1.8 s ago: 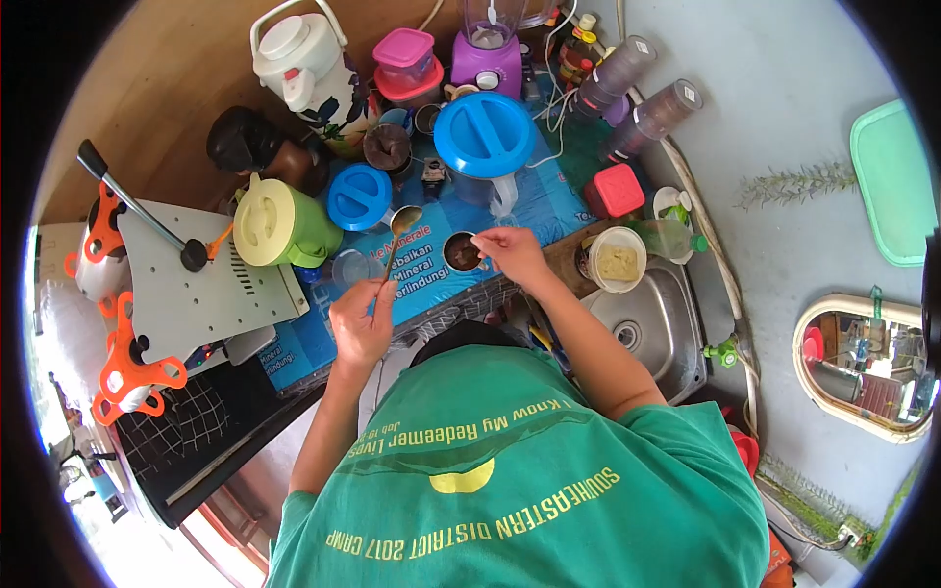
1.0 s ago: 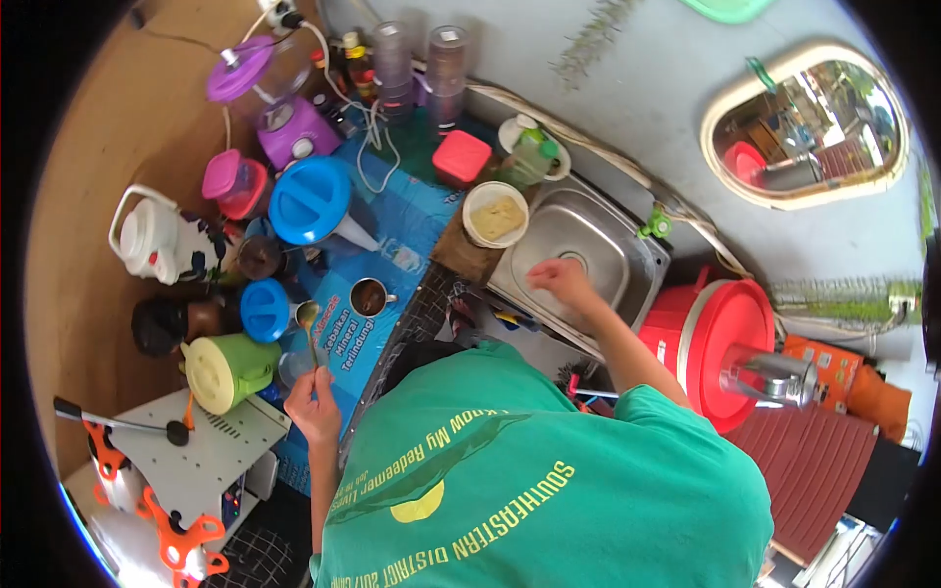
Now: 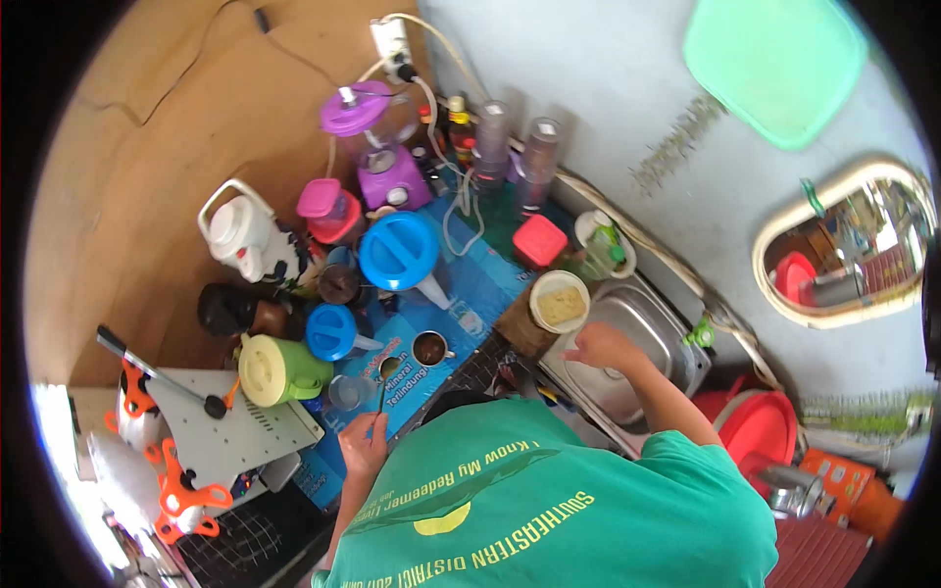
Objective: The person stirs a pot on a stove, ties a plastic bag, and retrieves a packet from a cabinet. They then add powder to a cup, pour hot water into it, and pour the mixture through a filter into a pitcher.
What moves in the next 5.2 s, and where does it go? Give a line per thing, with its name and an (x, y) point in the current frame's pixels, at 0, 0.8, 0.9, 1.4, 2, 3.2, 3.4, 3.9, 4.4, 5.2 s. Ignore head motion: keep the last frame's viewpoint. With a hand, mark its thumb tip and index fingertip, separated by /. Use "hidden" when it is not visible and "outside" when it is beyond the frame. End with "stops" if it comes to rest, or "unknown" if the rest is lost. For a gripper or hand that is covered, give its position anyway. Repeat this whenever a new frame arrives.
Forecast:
gold spoon: (385, 382) (358, 399) (361, 389) (394, 380) (386, 426) (381, 391) (359, 371) (289, 366) (316, 381) (365, 362)
clear plastic cup: (543, 146) (543, 146) (543, 146) hidden hidden (561, 81) (502, 150) (372, 366) (368, 411) (411, 373)
left hand: (381, 416)/(379, 417) (374, 429)/(381, 431) (373, 419)/(383, 421) (402, 406)/(411, 411) (397, 448)/(404, 451) (391, 419)/(402, 420) (376, 400)/(381, 389) (333, 398)/(327, 376) (389, 420)/(352, 396) (422, 376)/(384, 366)
right hand: (568, 357)/(588, 355) (420, 305)/(437, 298) (421, 304)/(435, 297) (458, 361)/(463, 345) (452, 358)/(459, 349) (571, 77)/(588, 72) (547, 171)/(512, 159) (401, 352)/(370, 379) (394, 393)/(396, 408) (450, 358)/(455, 360)

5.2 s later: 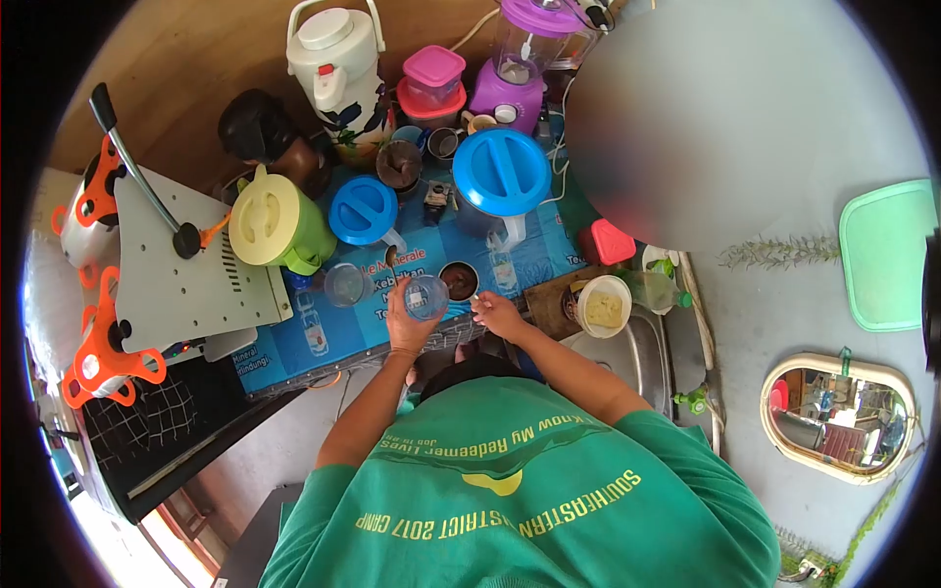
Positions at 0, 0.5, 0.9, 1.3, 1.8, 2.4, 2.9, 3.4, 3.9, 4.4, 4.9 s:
gold spoon: (391, 265) (373, 281) (357, 285) (397, 289) (409, 291) (421, 293) stops
small steel mug: (459, 281) (464, 276) (480, 276) (499, 285) (517, 288) (557, 288) (576, 272) (596, 220) (581, 163) (561, 142) (560, 126)
large blue pitcher lid: (501, 172) (501, 172) (501, 172) (501, 172) (501, 172) (512, 173) (517, 171) (506, 129) (447, 144) (439, 160) (456, 162)
left hand: (442, 309)/(408, 278) (421, 326)/(386, 294) (363, 326)/(352, 296) (378, 312)/(370, 311) (407, 281)/(405, 280) (524, 174)/(500, 159) (532, 172)/(502, 155) (512, 131)/(475, 113) (454, 146)/(415, 143) (446, 163)/(408, 164) (460, 163)/(420, 161)
right hand: (471, 302)/(473, 305) (476, 293)/(474, 301) (493, 298)/(489, 304) (510, 310)/(505, 317) (525, 315)/(522, 322) (560, 317)/(552, 324) (578, 302)/(570, 310) (598, 254)/(590, 259) (591, 195)/(596, 190) (571, 182)/(577, 179) (582, 173)/(586, 165)

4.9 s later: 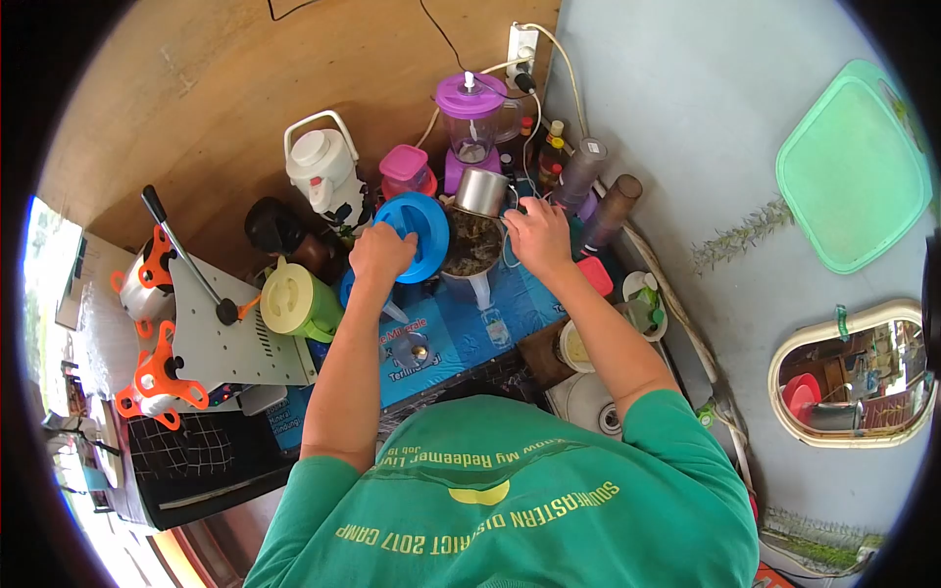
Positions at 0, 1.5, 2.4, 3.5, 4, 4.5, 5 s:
small steel mug: (482, 193) (536, 303) (593, 459) (665, 419) (668, 421) (674, 443) (674, 448)
large blue pitcher lid: (409, 238) (465, 237) stops
left hand: (413, 239)/(388, 242) (469, 235)/(451, 227) (473, 234)/(459, 223) (714, 416)/(699, 422) (711, 424)/(699, 414) (603, 426)/(616, 412) (554, 431)/(560, 419)
right hand: (509, 225)/(511, 218) (537, 331)/(531, 339) (580, 480)/(572, 482) (654, 423)/(646, 422) (655, 427)/(649, 427) (661, 459)/(663, 456) (653, 462)/(657, 462)

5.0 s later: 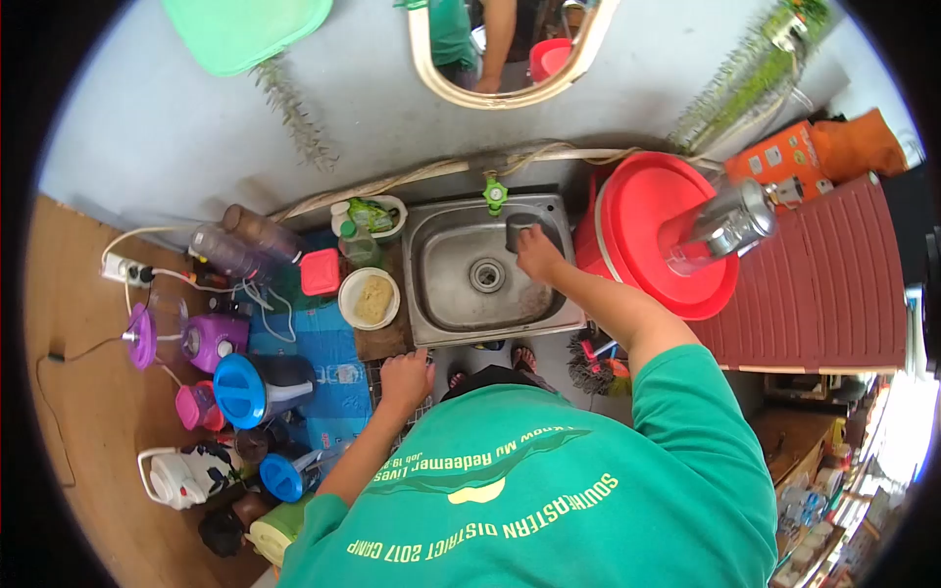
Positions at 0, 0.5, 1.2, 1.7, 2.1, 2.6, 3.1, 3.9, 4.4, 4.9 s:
small steel mug: (519, 235) (584, 288) (694, 505) (727, 500) (774, 469) (807, 468) (815, 467) stops
steel long-spout kettle: (716, 229) (716, 229) (716, 229) (785, 424) (820, 432) (837, 437) (835, 452) (839, 464) stops
steel kettle lid with knob: (757, 207) (757, 207) (757, 207) (826, 416) (841, 433) (852, 442) (847, 456) (847, 466) (842, 467) (839, 477)
left hand: (433, 371)/(423, 361) (557, 323)/(559, 294) (715, 275)/(706, 255) (804, 452)/(819, 423) (825, 428)/(828, 427) (841, 434)/(841, 435) (840, 447)/(839, 448) (852, 446)/(854, 447) stops
right hand: (528, 263)/(532, 258) (587, 310)/(584, 314) (687, 518)/(679, 519) (722, 510)/(715, 510) (772, 477)/(766, 477) (806, 472)/(803, 469) (816, 464)/(815, 460) (846, 467)/(842, 469) (847, 471)/(843, 472) (846, 483)/(840, 479)

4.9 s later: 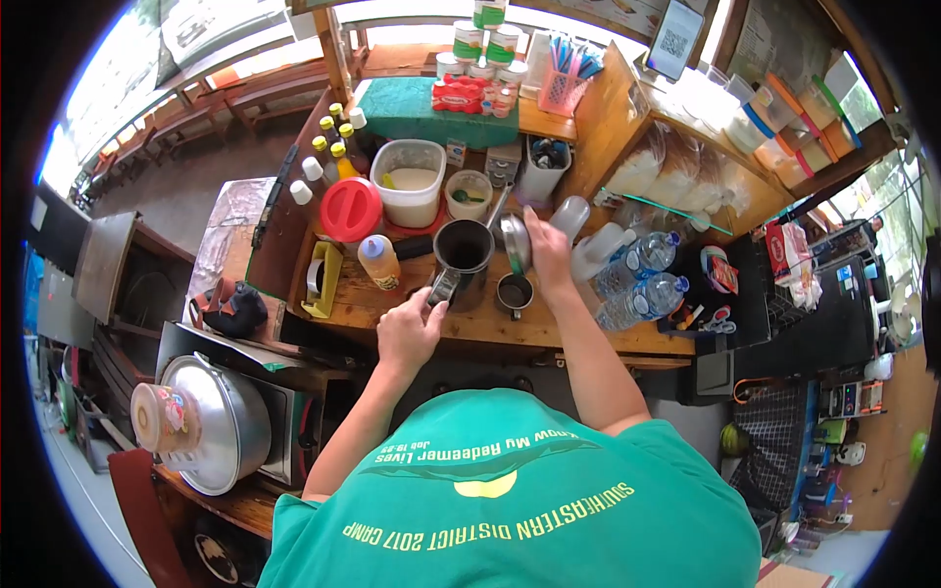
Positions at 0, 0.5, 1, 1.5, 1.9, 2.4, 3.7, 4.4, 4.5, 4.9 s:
small steel mug: (515, 293) (515, 293) (515, 293) (519, 296) (442, 438) outside (204, 579) (208, 570) (209, 562) (213, 556)
steel long-spout kettle: (463, 262) (459, 259) (459, 259) (459, 259) (459, 259) (465, 265) (332, 531) outside stops
steel kettle lid with knob: (516, 243) (537, 328) (539, 317) stops
left hand: (441, 307)/(431, 294) (430, 359)/(426, 356) (521, 321)/(507, 320) (517, 326)/(511, 332) (445, 460)/(446, 466) outside (217, 579)/(219, 579) (217, 573)/(217, 572) (216, 566)/(216, 564) (214, 557)/(219, 562)
right hand: (529, 212)/(526, 241) (531, 316)/(552, 321) (547, 333)/(561, 323) (547, 430)/(541, 442) (523, 431)/(537, 430) (425, 333)/(448, 304) outside outside outside outside

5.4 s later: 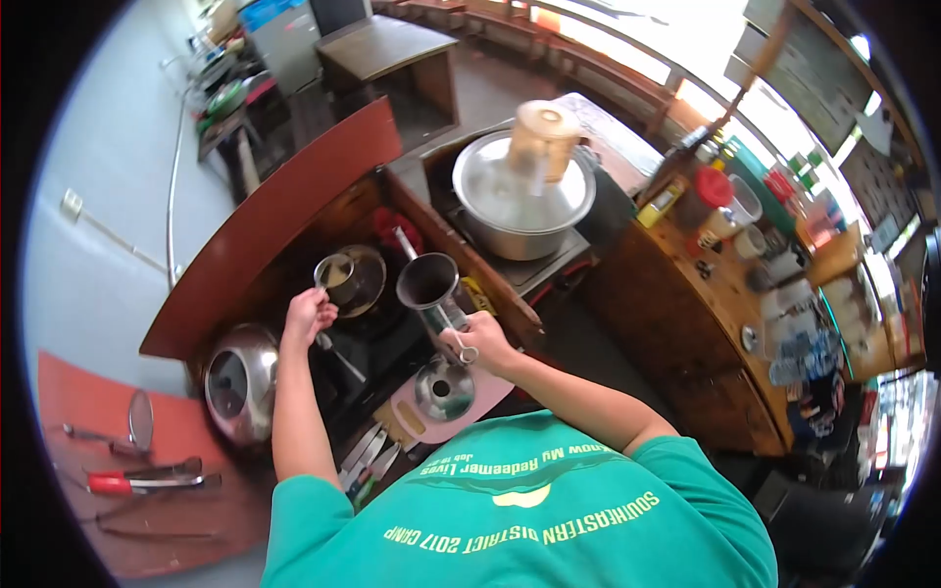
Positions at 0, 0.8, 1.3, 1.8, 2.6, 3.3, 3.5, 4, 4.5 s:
small steel mug: (337, 275) (361, 265) (394, 264) (328, 273) (364, 282) (337, 261) (344, 253) (365, 252) (342, 257)
steel long-spout kettle: (437, 297) (407, 290) (422, 297) (417, 293) (420, 287) (406, 284) stops
left hand: (321, 289)/(324, 298) (353, 289)/(351, 296) (377, 309)/(377, 301) (336, 289)/(332, 297) (356, 291)/(349, 297) (320, 279)/(326, 292) (326, 274)/(330, 286) (358, 294)/(355, 292) (340, 275)/(335, 281)
right hand: (442, 334)/(457, 349) (412, 328)/(431, 339) (427, 331)/(440, 342) (424, 331)/(439, 341) (424, 324)/(436, 337) (409, 321)/(424, 333) (404, 322)/(419, 334) (407, 325)/(422, 336) (411, 326)/(429, 338)

